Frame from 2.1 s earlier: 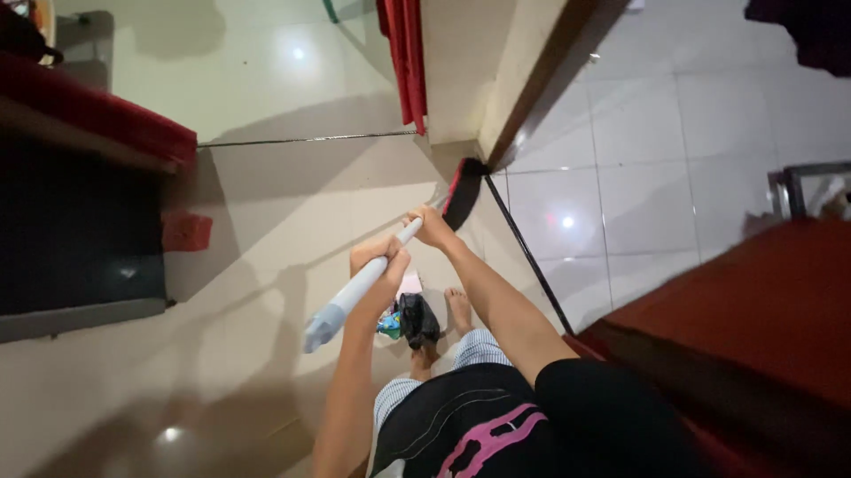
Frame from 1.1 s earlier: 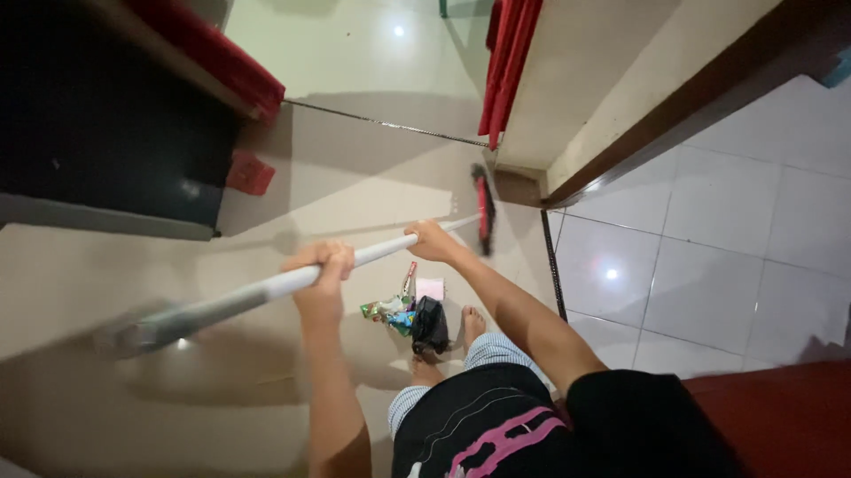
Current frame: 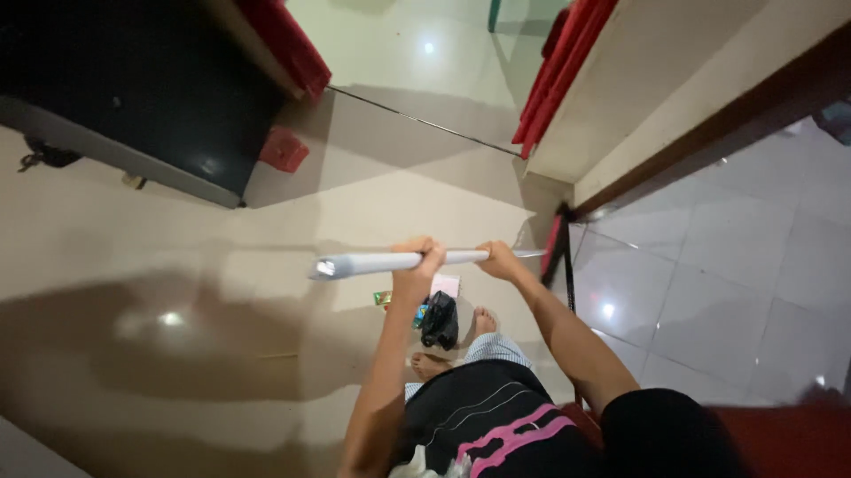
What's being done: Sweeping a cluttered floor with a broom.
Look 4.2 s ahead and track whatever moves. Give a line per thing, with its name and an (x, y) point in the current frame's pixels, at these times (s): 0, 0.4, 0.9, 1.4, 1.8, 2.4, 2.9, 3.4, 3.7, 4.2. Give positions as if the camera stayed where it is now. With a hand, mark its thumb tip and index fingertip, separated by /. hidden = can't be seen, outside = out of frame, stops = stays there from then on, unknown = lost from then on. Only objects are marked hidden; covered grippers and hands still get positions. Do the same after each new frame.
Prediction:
broom with grey handle and red-black head: (459, 256) (371, 279) (424, 331) (363, 396) outside outside outside outside outside outside
crumpled black plastic bag: (440, 320) (440, 320) (440, 320) outside outside outside outside outside outside (283, 321)
left hand: (440, 249)/(433, 266) (344, 290)/(322, 309) (387, 331)/(383, 344) (323, 440)/(304, 461) outside outside outside outside outside outside
right hand: (474, 261)/(475, 260) (388, 274)/(393, 274) (447, 334)/(452, 329) (378, 369)/(380, 367) (405, 438)/(409, 437) outside outside outside outside outside

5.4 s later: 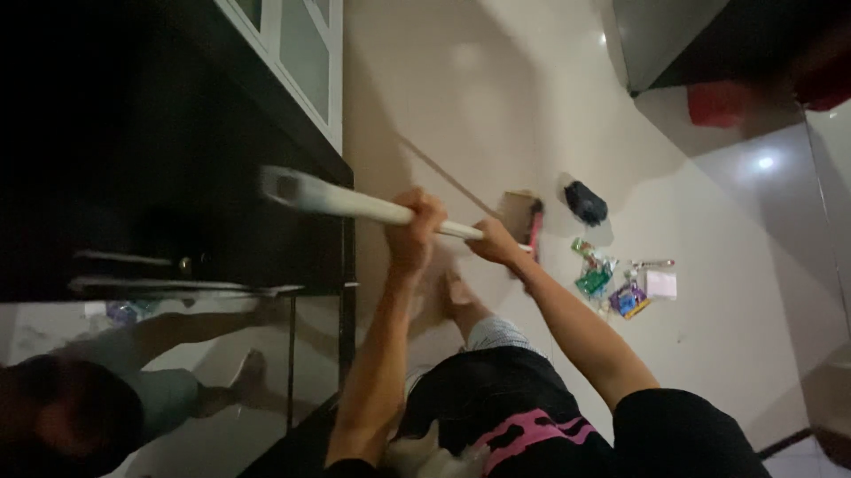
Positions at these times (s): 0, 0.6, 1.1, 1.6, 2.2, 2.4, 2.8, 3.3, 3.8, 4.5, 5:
broom with grey handle and red-black head: (452, 230) (410, 90) (493, 76) outside outside outside outside outside outside outside outside
thin yellow straw: (520, 194) (628, 200) stops
left hand: (444, 204)/(430, 220) (416, 29)/(405, 43) outside/(467, 13) outside outside outside outside outside outside outside outside
right hand: (466, 239)/(473, 239) (396, 117)/(398, 115) (498, 126)/(507, 126) (443, 1)/outside outside outside (547, 10)/(551, 14) outside outside outside outside

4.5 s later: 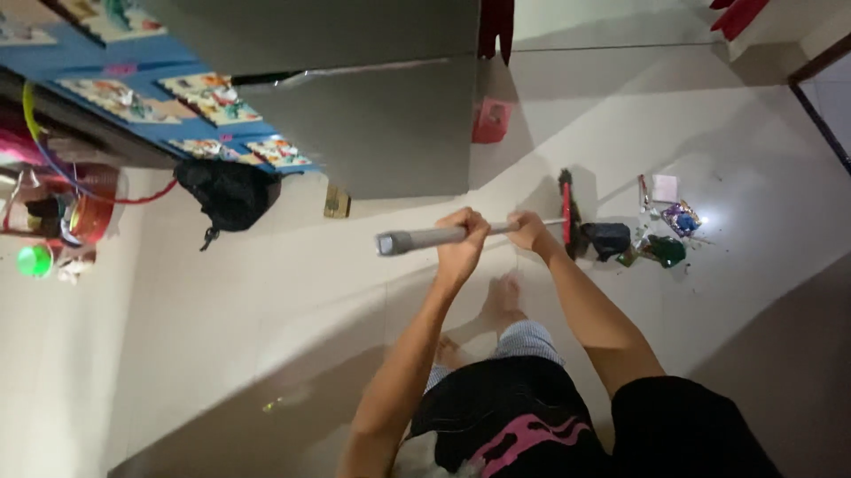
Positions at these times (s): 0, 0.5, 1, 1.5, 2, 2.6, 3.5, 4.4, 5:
broom with grey handle and red-black head: (495, 228) (562, 63) (604, 40) outside outside outside outside outside outside
left hand: (487, 221)/(473, 234) (622, 12)/(607, 30) (654, 5)/(638, 15) outside outside outside outside outside outside
right hand: (508, 230)/(515, 229) (514, 113)/(516, 105) (561, 79)/(557, 73) (584, 18)/(586, 14) outside (542, 26)/(527, 15) outside outside outside

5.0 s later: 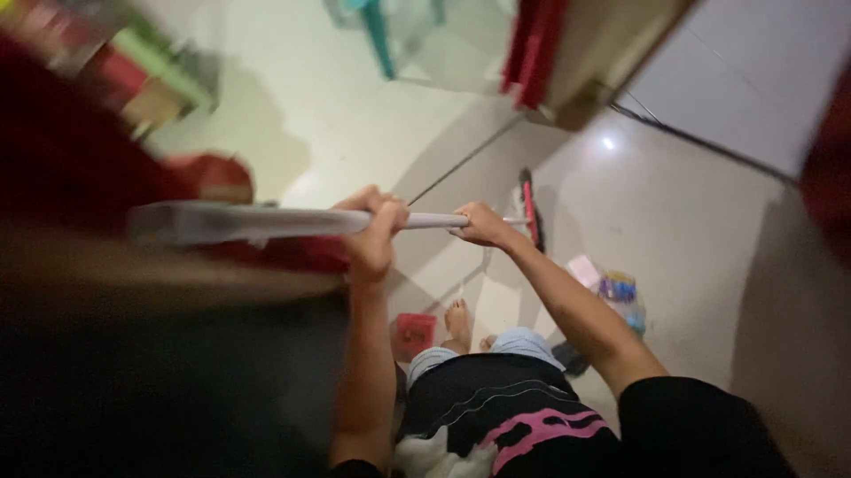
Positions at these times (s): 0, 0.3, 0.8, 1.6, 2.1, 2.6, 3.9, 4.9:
broom with grey handle and red-black head: (419, 220) (516, 201) (629, 349) (574, 281) (553, 243) (589, 344) (518, 300) (507, 157)
pile of colourful snack wrappers: (621, 300) (621, 300) (621, 300) (637, 272) (516, 220) stops
pink square paper: (582, 271) (582, 271) (582, 271) (622, 252) (506, 192) stops
left hand: (392, 204)/(377, 230) (510, 161)/(479, 173) (648, 347)/(631, 347) (615, 294)/(590, 296) (590, 234)/(564, 235) (608, 333)/(591, 334) (520, 276)/(508, 276) (497, 107)/(494, 113)
right hand: (449, 229)/(455, 227) (556, 239)/(566, 244) (632, 361)/(639, 364) (555, 278)/(555, 274) (551, 260)/(556, 265) (581, 362)/(590, 364) (519, 328)/(521, 328) (531, 205)/(537, 209)

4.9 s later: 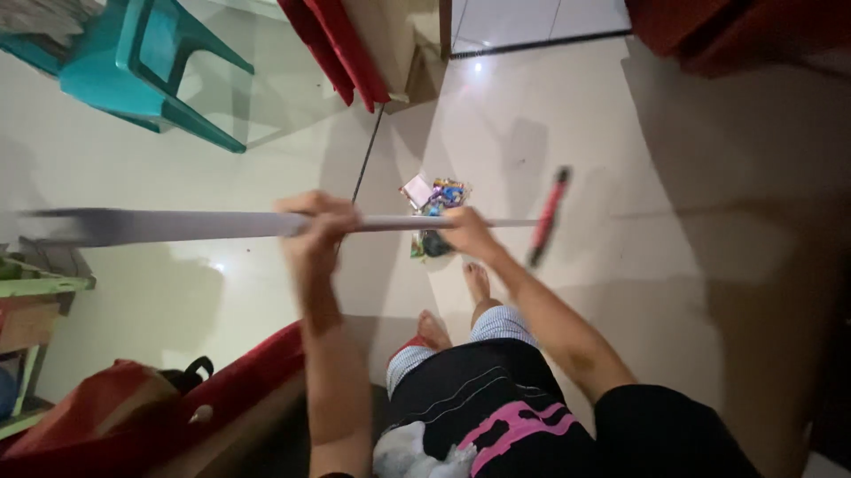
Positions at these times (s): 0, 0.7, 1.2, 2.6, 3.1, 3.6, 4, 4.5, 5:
broom with grey handle and red-black head: (386, 223) (419, 181) (453, 174) (569, 134) (585, 186) (557, 206) (659, 218) (746, 162) (598, 174)
left hand: (338, 220)/(338, 230) (411, 160)/(412, 172) (434, 148)/(436, 154) (587, 86)/(584, 101) (610, 158)/(607, 173) (601, 174)/(578, 195) (689, 201)/(689, 212) (817, 141)/(809, 151) (685, 139)/(677, 161)
right hand: (440, 230)/(448, 229) (430, 195)/(434, 192) (505, 192)/(513, 186) (583, 168)/(591, 162) (577, 206)/(581, 208) (550, 220)/(550, 217) (663, 228)/(664, 229) (711, 176)/(712, 173) (563, 198)/(562, 195)

